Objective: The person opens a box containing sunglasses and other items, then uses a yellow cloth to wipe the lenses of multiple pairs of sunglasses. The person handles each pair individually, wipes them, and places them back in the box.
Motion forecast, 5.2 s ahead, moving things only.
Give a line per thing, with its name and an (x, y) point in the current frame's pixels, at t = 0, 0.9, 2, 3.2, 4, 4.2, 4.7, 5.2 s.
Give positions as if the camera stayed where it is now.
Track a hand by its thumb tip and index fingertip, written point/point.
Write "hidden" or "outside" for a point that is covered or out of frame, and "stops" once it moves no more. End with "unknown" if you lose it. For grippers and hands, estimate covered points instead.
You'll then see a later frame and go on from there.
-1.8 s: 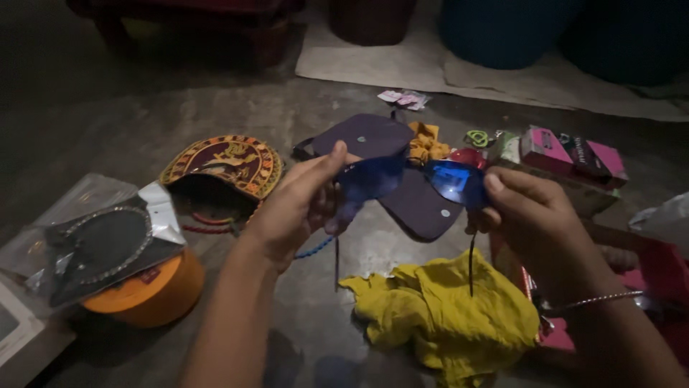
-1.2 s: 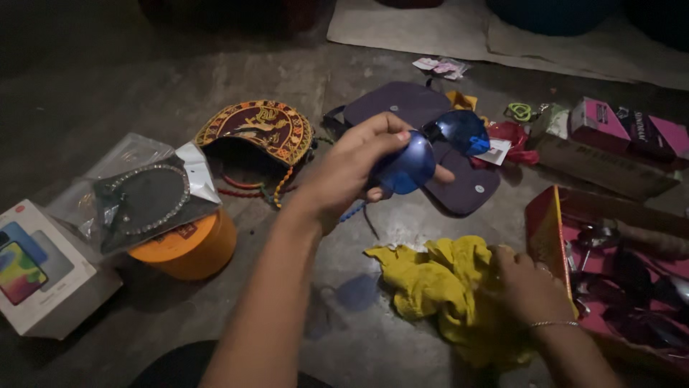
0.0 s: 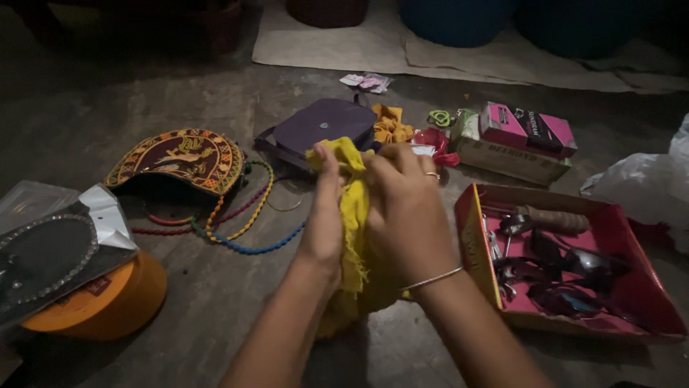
blue-lensed sunglasses: hidden (367, 205) (352, 179) (354, 144) (306, 117) (302, 121) (295, 129) (286, 151)
yellow cloth: (355, 232) (396, 220) (418, 234) (372, 249) (345, 240) (339, 236) (352, 254) (336, 254)
left hand: (318, 152)/(379, 155) (363, 183)/(378, 161) (339, 165)/(351, 164) (334, 143)/(346, 130) (278, 126)/(329, 110) (267, 134)/(315, 121) (280, 148)/(304, 157) (259, 149)/(280, 127)
right hand: (377, 191)/(367, 158) (429, 173)/(407, 131) (453, 176)/(447, 152) (364, 156)/(352, 155) (301, 170)/(301, 142) (295, 190)/(289, 174) (293, 172)/(290, 166) (266, 197)/(275, 196)

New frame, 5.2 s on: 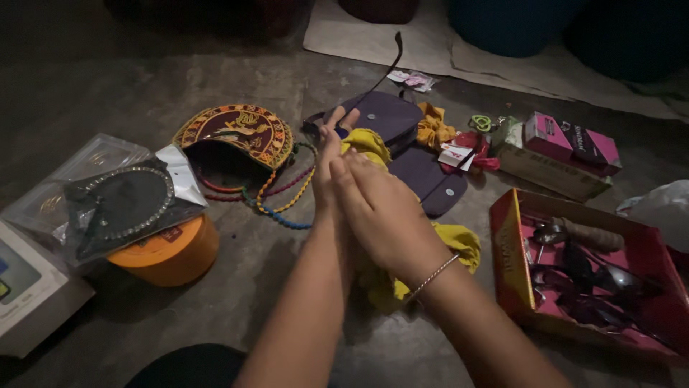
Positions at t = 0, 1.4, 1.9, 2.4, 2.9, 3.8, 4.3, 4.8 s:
blue-lensed sunglasses: (344, 131) (339, 191) (358, 183) (359, 151) (361, 117) (353, 148) (388, 147) (453, 168)
yellow cloth: (393, 232) (450, 198) (391, 234) (401, 225) (390, 221) (414, 227) (419, 252) (419, 252)
left hand: (321, 126)/(341, 108) (303, 149)/(328, 157) (360, 136)/(384, 142) (357, 130)/(380, 141) (349, 131)/(382, 133) (350, 128)/(354, 116) (393, 146)/(382, 129) (353, 115)/(387, 111)
right hand: (339, 168)/(338, 170) (600, 77)/(561, 86) (386, 184)/(368, 192) (367, 194)/(363, 182) (383, 184)/(407, 136) (453, 201)/(443, 188) (433, 192)/(441, 146) (480, 189)/(471, 165)

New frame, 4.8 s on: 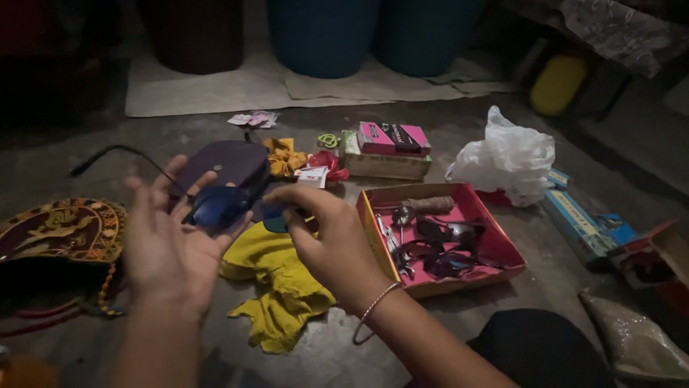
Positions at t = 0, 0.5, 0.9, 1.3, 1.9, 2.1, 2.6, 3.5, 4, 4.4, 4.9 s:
blue-lensed sunglasses: (248, 208) (270, 207) (272, 215) (319, 222) (481, 205) (449, 250) (429, 257) (466, 256) stops
black wraparound sunglasses: (450, 232) (450, 232) (450, 232) (450, 232) (450, 232) (450, 232) (450, 232) (455, 210) (472, 165) (365, 161) (334, 167)
left hand: (132, 185)/(181, 167) (178, 178)/(211, 179) (225, 200)/(220, 191) (265, 205)/(259, 187) (289, 232)/(256, 188) (288, 232)/(253, 188) (282, 228)/(244, 186) (266, 224)/(227, 192) (260, 210)/(227, 181) (315, 193)/(303, 165) (327, 212)/(326, 203)
right hand: (287, 216)/(271, 198) (302, 203)/(287, 191) (327, 179)/(300, 175) (334, 210)/(321, 206) (463, 228)/(467, 205) (434, 264)/(441, 241) (415, 272)/(438, 241) (461, 220)/(462, 213) (503, 175)/(493, 171) (398, 157)/(366, 142) (369, 157)/(332, 156)

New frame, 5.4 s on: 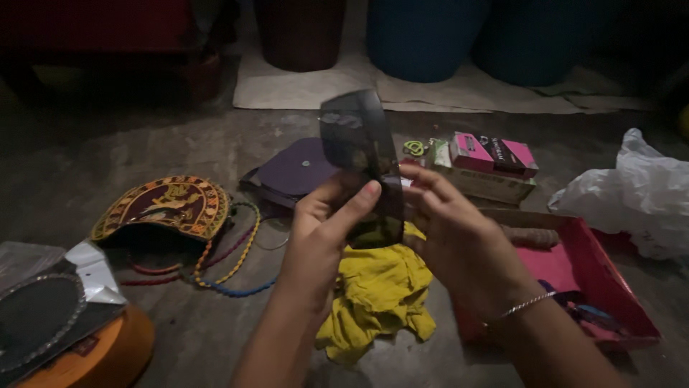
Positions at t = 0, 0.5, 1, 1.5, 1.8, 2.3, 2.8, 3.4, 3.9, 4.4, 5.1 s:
yellow cloth: (377, 296) (377, 296) (377, 296) (377, 296) (377, 296) (377, 296) (377, 296) (377, 296) (361, 291) (360, 263) (351, 263)
black wraparound sunglasses: (364, 167) (355, 173) (352, 204) (348, 167) (342, 169) (364, 209) (347, 264) (323, 247) (292, 228) (305, 246) (323, 271)
left hand: (372, 186)/(385, 180) (316, 174)/(311, 165) (298, 170)/(332, 182) (275, 170)/(311, 165) (267, 165)/(300, 176) (294, 192)/(321, 192) (356, 250)/(362, 254) (356, 243)/(354, 239) (322, 196)/(332, 193) (335, 178)/(371, 208) (321, 180)/(363, 192)
right hand: (425, 199)/(396, 176) (408, 208)/(391, 200) (444, 174)/(414, 184) (466, 150)/(437, 178) (446, 151)/(426, 193) (476, 186)/(450, 189) (462, 212)/(434, 208) (438, 194)/(429, 179) (401, 265)/(413, 256) (348, 247)/(360, 211) (355, 222)/(364, 186)

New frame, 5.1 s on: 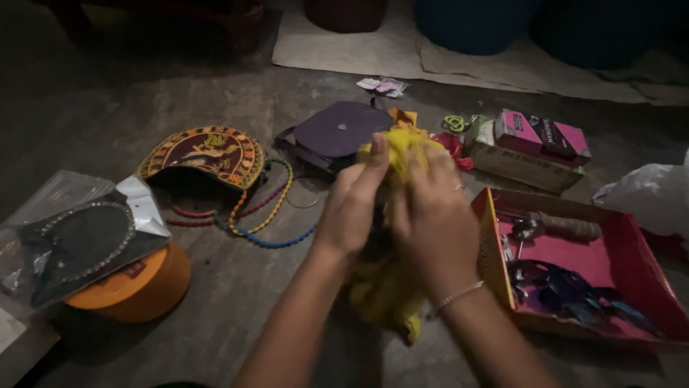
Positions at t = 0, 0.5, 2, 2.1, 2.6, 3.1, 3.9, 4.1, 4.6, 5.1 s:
yellow cloth: (396, 226) (398, 181) (382, 236) (373, 253) (356, 253) (431, 240) (376, 240) (396, 245) (401, 238) (393, 246)
black wraparound sunglasses: (377, 228) hidden (411, 148) (413, 173) (406, 144) (380, 229) (340, 146) (337, 148) (325, 153) (332, 141)
left hand: (372, 137)/(410, 157) (331, 123)/(385, 140) (398, 165)/(395, 123) (394, 163)/(392, 128) (406, 161)/(379, 106) (367, 150)/(343, 119) (358, 135)/(336, 123) (352, 135)/(336, 126) (340, 137)/(322, 131) (340, 156)/(314, 133)
right hand: (398, 188)/(412, 151) (366, 229)/(371, 190) (428, 170)/(399, 156) (417, 179)/(384, 164) (437, 135)/(376, 133) (377, 187)/(355, 184) (363, 229)/(374, 225) (346, 266)/(347, 231) (345, 264)/(351, 236) (370, 256)/(368, 221)

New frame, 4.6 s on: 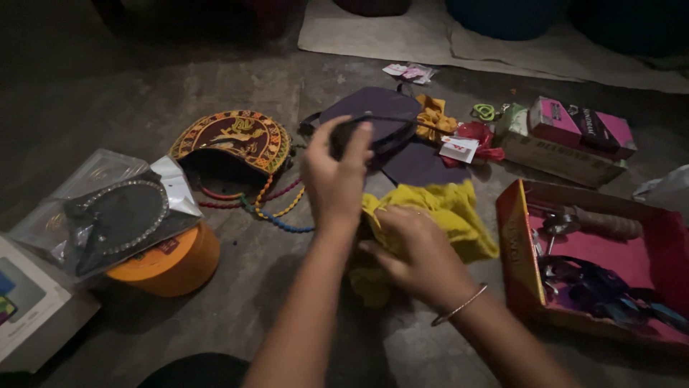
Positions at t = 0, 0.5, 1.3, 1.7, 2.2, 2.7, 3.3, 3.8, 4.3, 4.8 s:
yellow cloth: (431, 226) (420, 232) (540, 129) outside outside outside outside outside outside outside
black wraparound sunglasses: (355, 140) (363, 129) (410, 63) (577, 24) (627, 59) (602, 15) outside (626, 53) (658, 59) (498, 64)
left hand: (372, 124)/(353, 118) (370, 144)/(345, 120) outside/(382, 14) outside outside outside outside outside/(624, 18) outside outside/(491, 5)
right hand: (370, 251)/(378, 224) (396, 244)/(396, 210) outside/(655, 48) outside unknown

